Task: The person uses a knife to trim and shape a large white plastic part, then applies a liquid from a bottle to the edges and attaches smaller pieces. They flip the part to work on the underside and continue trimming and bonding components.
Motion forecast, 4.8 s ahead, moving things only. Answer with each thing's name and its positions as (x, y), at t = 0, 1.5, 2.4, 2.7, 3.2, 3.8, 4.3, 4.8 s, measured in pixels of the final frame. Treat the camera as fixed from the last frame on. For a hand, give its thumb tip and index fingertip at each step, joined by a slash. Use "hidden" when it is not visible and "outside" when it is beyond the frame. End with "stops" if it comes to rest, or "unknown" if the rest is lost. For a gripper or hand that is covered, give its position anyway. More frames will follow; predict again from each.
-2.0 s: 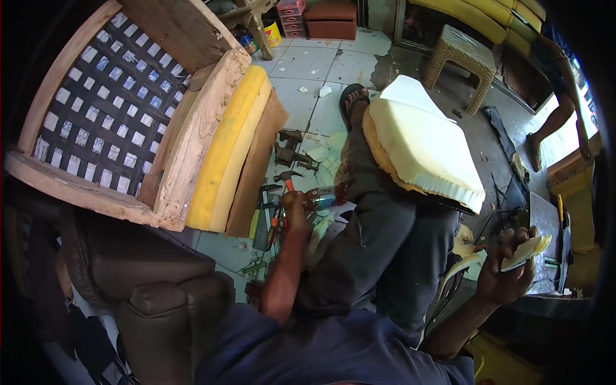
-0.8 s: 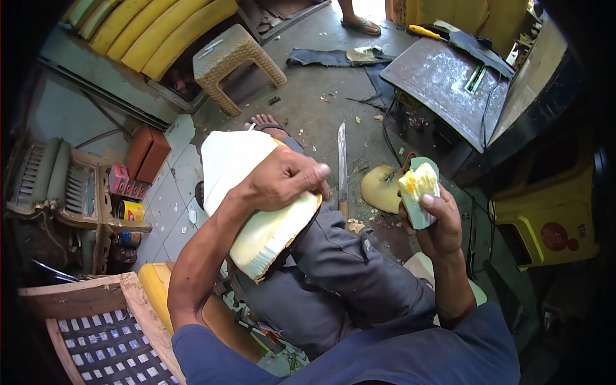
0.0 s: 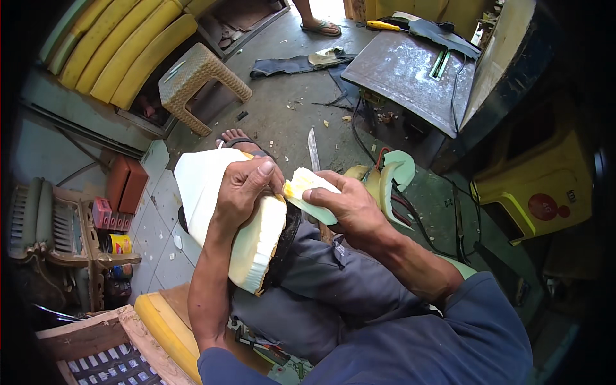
large white foam motorcycle seat: (234, 210) (245, 194) (234, 204) (232, 203) (246, 196) (243, 191) (241, 192) (240, 195)
small pale green foam glue pad: (312, 193) (296, 285) (323, 197) (327, 196) (338, 241) (305, 257) (338, 217) (345, 196)
left hand: (269, 162)/(277, 193) (290, 187)/(292, 176) (273, 212)/(286, 196) (274, 211)/(283, 192) (287, 247)/(266, 206) (286, 227)/(274, 191) (282, 233)/(271, 196) (280, 240)/(267, 201)
right hand: (309, 192)/(302, 182) (289, 298)/(287, 276) (320, 199)/(311, 180) (326, 197)/(315, 181) (331, 255)/(329, 224) (297, 265)/(300, 240) (333, 241)/(317, 222) (344, 227)/(316, 221)

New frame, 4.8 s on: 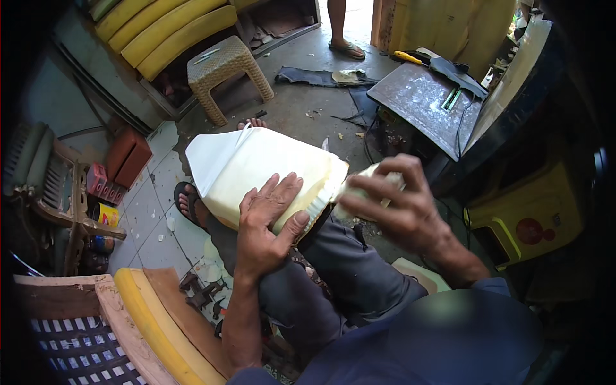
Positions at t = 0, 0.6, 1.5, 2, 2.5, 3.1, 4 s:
small pale green foam glue pad: (371, 186) (415, 163) (369, 179) (358, 157) stops
long knife with wooden handle: (325, 144) (325, 144) (325, 144) (325, 144) (325, 144) (325, 144) (325, 177)
left hand: (307, 217)/(298, 180) (303, 224)/(291, 189) (315, 278)/(303, 273) (300, 250)/(285, 235) (290, 264)/(279, 254) (285, 288)/(271, 273) (296, 265)/(247, 236)
right hand: (368, 211)/(347, 199) (418, 178)/(420, 152) (390, 178)/(389, 157) (331, 230)/(327, 211) (360, 226)/(347, 215) (361, 256)/(350, 216) (321, 222)/(331, 195)

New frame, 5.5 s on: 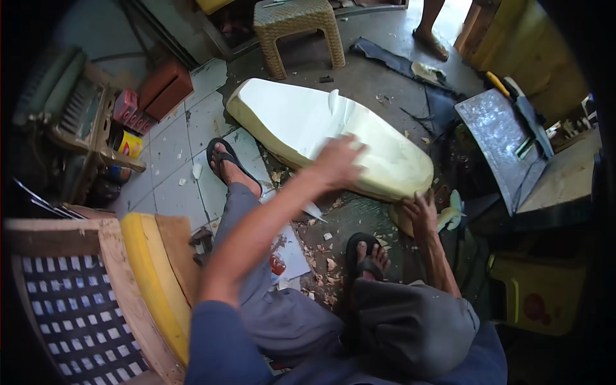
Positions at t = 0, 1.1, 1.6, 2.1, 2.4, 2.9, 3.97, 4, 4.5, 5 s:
large white foam motorcycle seat: (329, 138) (313, 121) (323, 115) (318, 115) (319, 115) (321, 115) (322, 112) (322, 112) (319, 111) (317, 110)
long knife with wooden handle: hidden hidden hidden (459, 218) (458, 219) hidden (351, 115) (350, 115) (347, 117) (344, 130)
curved pale green foam strip: (446, 218) (449, 220) (461, 233) (468, 233) (474, 237) (452, 246) stops
left hand: (359, 171)/(357, 146) (230, 100)/(218, 96) (233, 141)/(222, 143) (224, 137)/(217, 138) (225, 136)/(219, 133) (257, 123)/(238, 116) (285, 119)/(271, 105) unknown
right hand: (420, 191)/(428, 186) (419, 252)/(437, 238) (431, 255)/(444, 250) (440, 262)/(450, 256) (458, 269)/(468, 256) (452, 274)/(460, 268) (368, 166)/(371, 173) (368, 166)/(371, 172) (361, 164)/(365, 170) (359, 174)/(362, 178)

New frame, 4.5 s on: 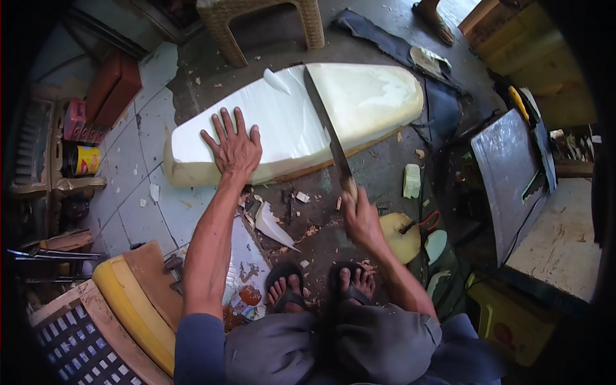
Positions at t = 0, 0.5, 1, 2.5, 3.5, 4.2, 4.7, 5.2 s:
large white foam motorcycle seat: (294, 120) (291, 121) (294, 121) (283, 122) (302, 115) (300, 101) (308, 102) (317, 114)
long knife with wooden handle: (330, 133) (326, 152) (314, 144) (293, 167) hidden hidden hidden hidden
left hand: (252, 127)/(233, 108) (252, 128)/(234, 110) (255, 127)/(236, 108) (255, 127)/(237, 109) (231, 167)/(209, 160) (238, 184)/(218, 171) (243, 189)/(227, 180) (246, 199)/(236, 191)
right hand: (345, 192)/(349, 194) (342, 207)/(345, 205) (333, 206)/(337, 198) (313, 222)/(314, 215) (394, 240)/(412, 222) (246, 179)/(236, 150) (257, 186)/(246, 160) (279, 199)/(260, 176)

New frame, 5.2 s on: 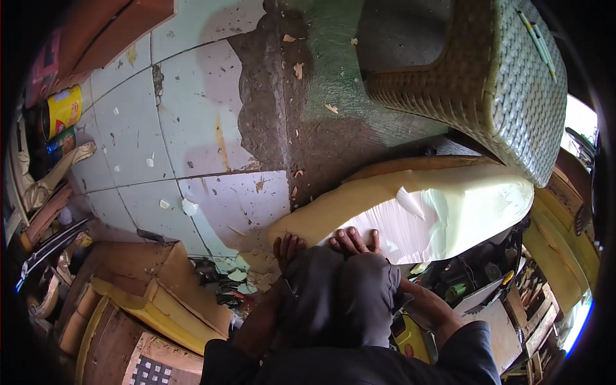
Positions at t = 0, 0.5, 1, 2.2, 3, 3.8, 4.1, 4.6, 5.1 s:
large white foam motorcycle seat: (409, 210) (411, 182) (416, 199) (412, 190) (420, 200) (403, 156) (405, 162) (335, 125) (348, 146)
left hand: (308, 245)/(301, 239) (307, 233)/(300, 225) (314, 240)/(303, 228) (314, 239)/(300, 226) (308, 241)/(302, 232) (302, 243)/(288, 225) (301, 240)/(291, 224) (221, 198)/(220, 180) (237, 206)/(233, 192)
right hand: (341, 265)/(332, 238) (334, 246)/(333, 221) (326, 255)/(313, 231) (324, 252)/(313, 229) (331, 258)/(319, 239) (336, 221)/(337, 196) (477, 219)/(495, 219) (386, 270)/(397, 249) (340, 254)/(359, 235)

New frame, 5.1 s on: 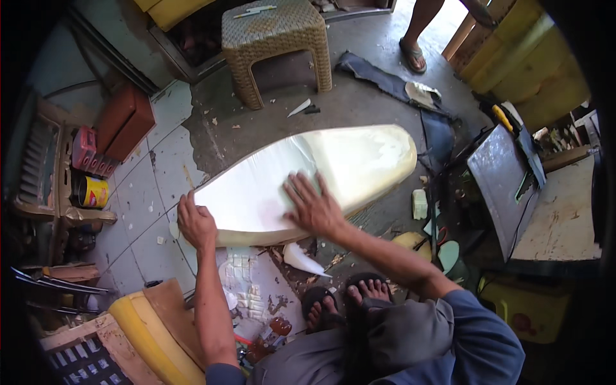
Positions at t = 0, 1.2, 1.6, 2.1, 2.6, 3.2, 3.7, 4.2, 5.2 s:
large white foam motorcycle seat: (303, 183) (283, 152) (281, 143) (282, 142) (279, 143) (289, 172) (296, 183) stops
plastic bottle of amber glue: (276, 330) (276, 330) (276, 330) (276, 330) (276, 330) (276, 330) (280, 328) (200, 322) (160, 296)
left hand: (197, 208)/(190, 192) (207, 214)/(212, 211) (206, 205)/(209, 202) (205, 204)/(208, 201) (204, 205)/(206, 201) (237, 253)/(243, 249) (289, 336)/(272, 317) (221, 309)/(219, 296) (184, 289)/(178, 274)
right hand: (288, 214)/(288, 184) (399, 141)/(385, 138) (399, 132)/(385, 120) (399, 133)/(385, 120) (397, 132)/(384, 117) (408, 160)/(396, 155) (403, 182)/(395, 179) (405, 187)/(398, 183) (431, 241)/(436, 232)

